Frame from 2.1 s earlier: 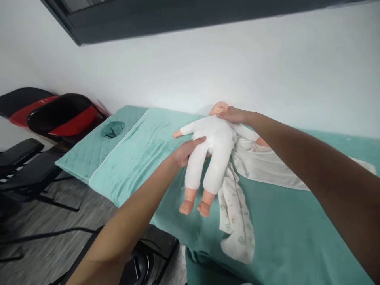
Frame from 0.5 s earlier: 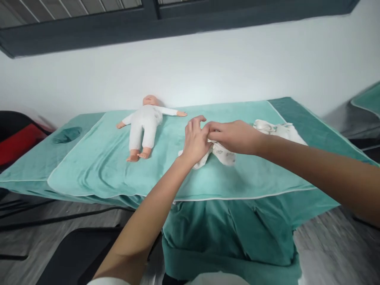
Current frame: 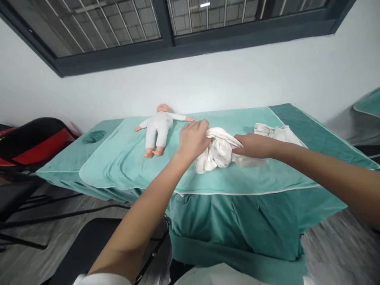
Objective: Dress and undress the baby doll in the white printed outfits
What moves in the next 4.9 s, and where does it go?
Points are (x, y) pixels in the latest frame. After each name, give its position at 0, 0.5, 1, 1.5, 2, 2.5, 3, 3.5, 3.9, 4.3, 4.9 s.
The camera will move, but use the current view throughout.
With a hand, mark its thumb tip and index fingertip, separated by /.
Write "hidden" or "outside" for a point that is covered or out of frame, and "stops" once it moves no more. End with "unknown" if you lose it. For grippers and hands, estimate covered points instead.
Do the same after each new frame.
white baby outfit with faint green print: (218, 150) (206, 150) (207, 137) (122, 170) (94, 254) (101, 260) (100, 250) (127, 216) stops
white baby shirt with teal print: (286, 135) (286, 135) (286, 135) (286, 135) (286, 135) (286, 135) (286, 135) (286, 135) (286, 135) (276, 128) (273, 97)
white baby pants with teal print: (264, 130) (264, 130) (264, 130) (264, 130) (264, 130) (264, 130) (264, 130) (264, 130) (264, 130) (261, 132) (261, 123)
left hand: (205, 132)/(205, 131) (199, 133)/(200, 126) (207, 146)/(197, 125) (119, 171)/(108, 167) (87, 252)/(76, 253) (100, 269)/(96, 259) (117, 244)/(112, 234) unknown
right hand: (232, 150)/(237, 148) (198, 154)/(198, 141) (203, 136)/(193, 133) (222, 151)/(220, 145) (227, 148)/(226, 144) (228, 148)/(227, 144) (230, 148)/(228, 144) (241, 175)/(235, 170) (267, 159)/(269, 150) (272, 137)/(281, 135) (276, 107)/(276, 102)

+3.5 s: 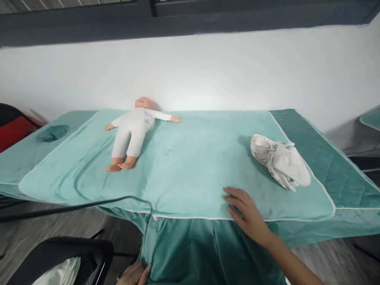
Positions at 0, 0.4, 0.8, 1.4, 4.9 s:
white baby shirt with teal print: (288, 163) (288, 163) (281, 151) (302, 121) (220, 147)
right hand: (230, 208)/(223, 200) (265, 189)/(269, 178) (273, 156)/(284, 154) (291, 130)/(290, 119) unknown

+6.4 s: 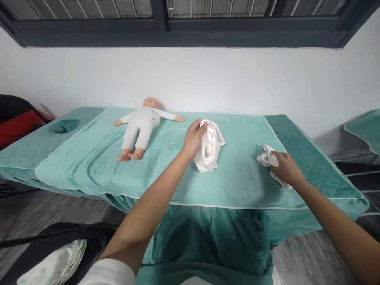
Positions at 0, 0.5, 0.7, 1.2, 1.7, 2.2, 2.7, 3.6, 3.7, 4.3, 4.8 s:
white baby shirt with teal print: (209, 146) (205, 146) (206, 149) (229, 157) (214, 145) (212, 160) (205, 159) (208, 145) stops
white baby pants with teal print: (271, 163) (276, 161) (279, 164) stops
left hand: (207, 124)/(208, 127) (208, 121)/(208, 123) (220, 124)/(218, 127) (222, 123)/(231, 120) (178, 124)/(183, 119) (185, 138)/(181, 136) (195, 150)/(196, 148) (202, 134)/(199, 126) (203, 131)/(199, 125) (196, 136)/(198, 133) (165, 135)/(170, 128)
right hand: (272, 165)/(272, 153) (267, 159)/(275, 143) (257, 143)/(261, 128) (235, 124)/(233, 123) (258, 132)/(250, 126) (246, 134)/(241, 131) (209, 153)/(208, 146) (213, 134)/(218, 127) (214, 131)/(219, 125) (212, 142)/(210, 138) (245, 136)/(249, 138)

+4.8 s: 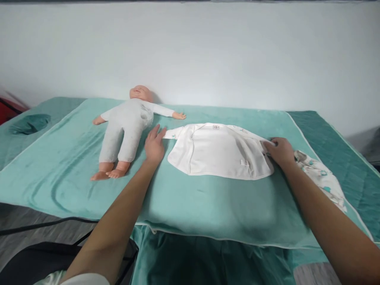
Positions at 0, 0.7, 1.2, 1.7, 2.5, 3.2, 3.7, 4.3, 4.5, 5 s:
baby doll with white cloth body: (130, 117) (130, 117) (129, 118) (144, 117) (222, 135) (229, 133) (236, 131) (237, 133) (236, 133) (232, 138)
white baby shirt with teal print: (217, 151) (210, 153) (191, 154) (191, 154) (191, 154) (199, 155) (198, 155) (200, 156) (201, 156) (201, 153)
left hand: (160, 140)/(167, 129) (167, 152)/(172, 147) (111, 130)/(115, 130) (124, 120)/(135, 125) (206, 138)/(210, 146) (187, 134)/(188, 136) (177, 130)/(177, 134) (180, 131)/(180, 134) (189, 133)/(189, 136) (189, 136)/(187, 133)
right hand: (266, 142)/(270, 144) (234, 146)/(235, 138) (154, 104)/(163, 100) (138, 92)/(147, 97) (222, 110)/(230, 103) (188, 131)/(192, 124) (191, 135)/(199, 130) (192, 137)/(199, 133) (192, 135)/(197, 134) (252, 126)/(255, 123)

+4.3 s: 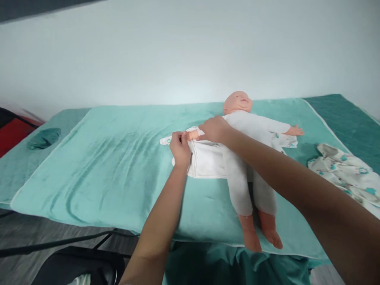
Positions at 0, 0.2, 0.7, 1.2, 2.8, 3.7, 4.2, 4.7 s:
baby doll with white cloth body: (246, 129) (246, 129) (243, 135) (237, 134) (228, 138) (222, 124) (220, 124) (215, 126)
white baby shirt with teal print: (208, 158) (209, 159) (209, 155) (209, 155) (222, 148) (256, 155) (260, 145) (267, 143)
left hand: (183, 133)/(184, 136) (193, 134)/(194, 137) (194, 137)/(191, 135) (210, 121)/(209, 126) (176, 140)/(183, 126) (252, 121)/(259, 118) (248, 122)/(254, 121) (245, 124)/(248, 119)
right hand: (197, 138)/(205, 133) (197, 136)/(202, 134) (265, 121)/(267, 116) unknown

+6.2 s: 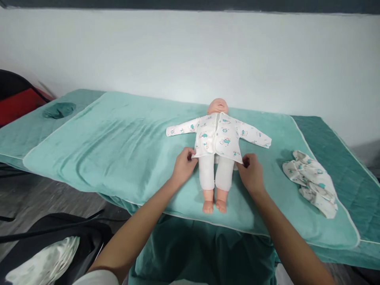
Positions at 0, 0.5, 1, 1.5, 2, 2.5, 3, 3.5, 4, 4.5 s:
baby doll with white cloth body: (217, 139) (217, 139) (219, 130) (221, 130) (221, 130) (221, 130) (221, 130) (221, 130) (221, 130) hidden
white baby shirt with teal print: (218, 136) (218, 138) (220, 128) (220, 128) (224, 127) (224, 126) (235, 125) (235, 125) (235, 125) hidden
white baby pants with teal print: (312, 181) (312, 181) (312, 181) (312, 181) (312, 185) (279, 182) (258, 184) (273, 191) (288, 184) (254, 193)
left hand: (195, 158)/(195, 156) (200, 133)/(203, 136) (200, 120)/(205, 121) (168, 125)/(169, 122) (203, 148)/(206, 142) (208, 136)/(207, 137) (205, 143)/(208, 139) (253, 165)/(256, 159) (272, 126)/(277, 123) (256, 97)/(244, 108)
right hand: (237, 162)/(241, 162) (239, 135)/(236, 138) (238, 123)/(234, 125) (274, 138)/(277, 135) (299, 168)/(302, 166) (239, 152)/(233, 144) (254, 167)/(255, 164) (262, 164)/(258, 163) (307, 155)/(320, 144) (277, 148)/(283, 139)

